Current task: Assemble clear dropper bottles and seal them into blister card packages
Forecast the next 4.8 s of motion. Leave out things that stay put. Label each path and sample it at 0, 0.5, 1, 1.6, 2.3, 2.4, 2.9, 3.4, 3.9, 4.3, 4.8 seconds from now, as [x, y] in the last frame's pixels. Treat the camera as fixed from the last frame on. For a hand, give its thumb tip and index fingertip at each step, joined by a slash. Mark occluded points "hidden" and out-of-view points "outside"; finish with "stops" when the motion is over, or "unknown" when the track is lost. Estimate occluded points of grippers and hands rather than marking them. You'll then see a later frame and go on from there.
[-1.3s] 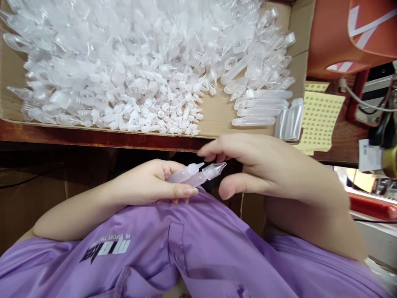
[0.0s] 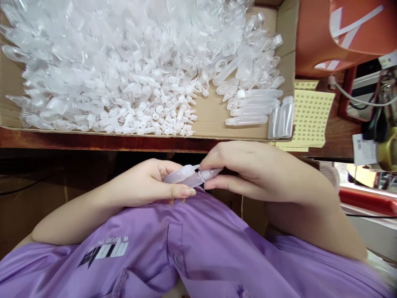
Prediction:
pair of clear dropper bottles: [185, 177] [183, 177] [183, 176] [180, 172] [179, 167] [177, 167] [171, 167] [165, 166] [161, 162] [175, 164] [180, 166]
clear conical cap: [210, 173] [205, 175] [205, 165] [199, 161] [199, 155] [198, 155] [190, 155] [184, 154] [179, 148] [194, 152] [200, 153]
clear conical cap: [233, 103] [233, 103] [238, 97] [261, 87] [379, 27] [361, 38] [289, 62] [238, 85] [386, 83] [349, 95] [342, 96]
left hand: [199, 195]/[194, 195] [198, 194]/[198, 189] [203, 185]/[191, 197] [196, 183]/[189, 185] [198, 174]/[187, 188] [197, 174]/[187, 187] [192, 173]/[185, 181] [185, 172]/[179, 180] [177, 166]/[179, 163] [194, 169]/[189, 166] [199, 172]/[194, 170]
right hand: [202, 187]/[199, 174] [197, 180]/[201, 179] [256, 88]/[252, 90] [256, 94]/[249, 77] [366, 31]/[386, 5] [343, 46]/[362, 20] unknown

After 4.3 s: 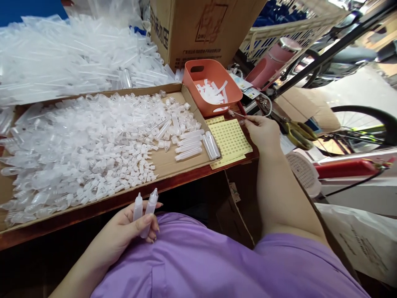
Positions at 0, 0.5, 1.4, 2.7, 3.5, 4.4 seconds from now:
pair of clear dropper bottles: [144, 212] [149, 212] [143, 215] [152, 223] [159, 225] [157, 227]
clear conical cap: hidden hidden [167, 147] [152, 215] [163, 216] [163, 217]
left hand: [156, 211]/[160, 208] [161, 212]/[164, 210] [152, 221]/[156, 225] [167, 231]/[160, 237] [171, 237]/[162, 246] [174, 240]/[160, 250]
right hand: [244, 122]/[242, 119] [252, 120]/[250, 118] [171, 148]/[166, 147] [159, 219]/[152, 219] [156, 230]/[165, 214] [157, 227]/[165, 219]

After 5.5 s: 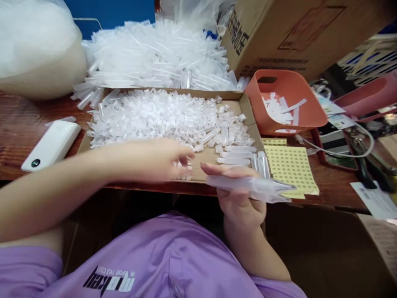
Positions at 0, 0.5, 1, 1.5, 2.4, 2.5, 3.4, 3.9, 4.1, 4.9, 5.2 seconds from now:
pair of clear dropper bottles: [245, 185] [235, 190] [227, 184] [225, 190] [214, 206] [238, 210] [177, 214] [174, 215] [176, 217] hidden hidden
clear sleeve with printed card: hidden [117, 83] [121, 87] [134, 102] [171, 147] [164, 142] [169, 160] [170, 169] [173, 172] [181, 183] [174, 187]
white adhesive liner strip: hidden hidden hidden hidden [161, 212] [160, 205] [155, 216] [159, 222] [163, 224] [178, 239] [169, 245]
left hand: [188, 163]/[187, 160] [115, 74]/[118, 73] [109, 97]/[118, 92] unknown
right hand: [232, 192]/[223, 177] [207, 185]/[204, 177] [203, 183]/[199, 173] [202, 190]/[195, 182] [197, 203]/[194, 195] [207, 206]/[203, 196] [164, 236]/[164, 232] [184, 243]/[175, 204] [188, 255]/[201, 196] [185, 216]/[189, 178] [180, 220]/[180, 183]

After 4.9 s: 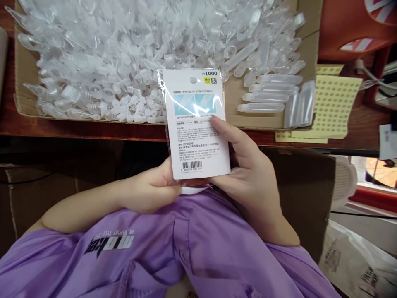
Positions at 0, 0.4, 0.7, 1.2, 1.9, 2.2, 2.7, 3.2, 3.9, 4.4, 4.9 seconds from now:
clear sleeve with printed card: [196, 124] [186, 131] [192, 128] [191, 129] [197, 125] [201, 111] [199, 114] [200, 109] [210, 99] [203, 102] [201, 110]
white adhesive liner strip: [194, 190] [184, 197] [190, 195] [191, 193] [185, 194] [189, 183] [191, 184] [194, 183] [274, 143] [366, 98] outside
left hand: [193, 190]/[213, 155] [194, 152]/[198, 136] [202, 157]/[206, 139] [201, 158]/[214, 144] [194, 144]/[205, 133] [194, 155]/[201, 144] [192, 156]/[196, 148] [192, 155]/[199, 144] [207, 152]/[221, 137] [189, 151]/[196, 134] [194, 153]/[198, 140]
right hand: [198, 165]/[210, 114] [192, 170]/[200, 120] [199, 161]/[209, 119] [197, 163]/[213, 119] [203, 176]/[213, 132] [203, 164]/[214, 126] [207, 164]/[217, 136] [212, 163]/[213, 134] [192, 177]/[185, 177] outside/[366, 115] outside

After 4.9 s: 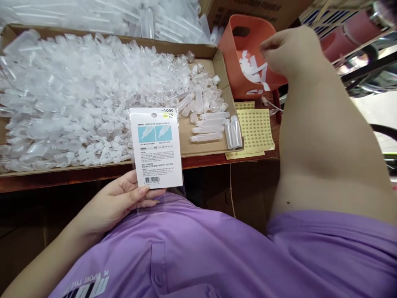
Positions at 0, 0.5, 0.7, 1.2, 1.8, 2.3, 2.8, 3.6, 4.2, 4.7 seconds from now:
clear sleeve with printed card: [157, 149] [160, 144] [157, 146] [154, 143] [149, 146] [153, 146] [160, 146] [157, 151] [156, 165] [191, 170]
left hand: [155, 186]/[160, 172] [157, 181]/[164, 168] [155, 181]/[166, 167] [151, 184]/[158, 179] [138, 202]/[157, 184] [148, 188]/[159, 183] [154, 180]/[164, 176] [154, 186]/[163, 178] [159, 198]/[167, 187] [145, 201]/[139, 154]

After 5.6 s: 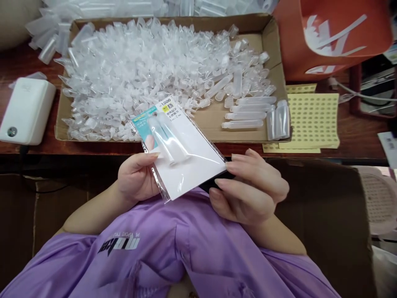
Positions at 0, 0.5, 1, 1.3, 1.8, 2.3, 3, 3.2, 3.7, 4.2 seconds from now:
pair of clear dropper bottles: [169, 142] [161, 90] hidden hidden hidden hidden hidden hidden hidden hidden
clear sleeve with printed card: [178, 149] [165, 98] hidden hidden hidden hidden hidden hidden hidden hidden
clear empty bottle tube: hidden hidden hidden hidden hidden hidden [218, 58] [224, 88] [224, 122] [320, 151]
left hand: [159, 155]/[179, 146] [179, 128]/[205, 89] [139, 151]/[151, 124] [109, 65]/[126, 70] outside/[162, 10] [157, 9]/[159, 7] [228, 68]/[248, 56] [235, 94]/[277, 56] [215, 124]/[234, 115] [260, 176]/[292, 146]
right hand: [217, 186]/[213, 188] [216, 135]/[204, 118] unknown

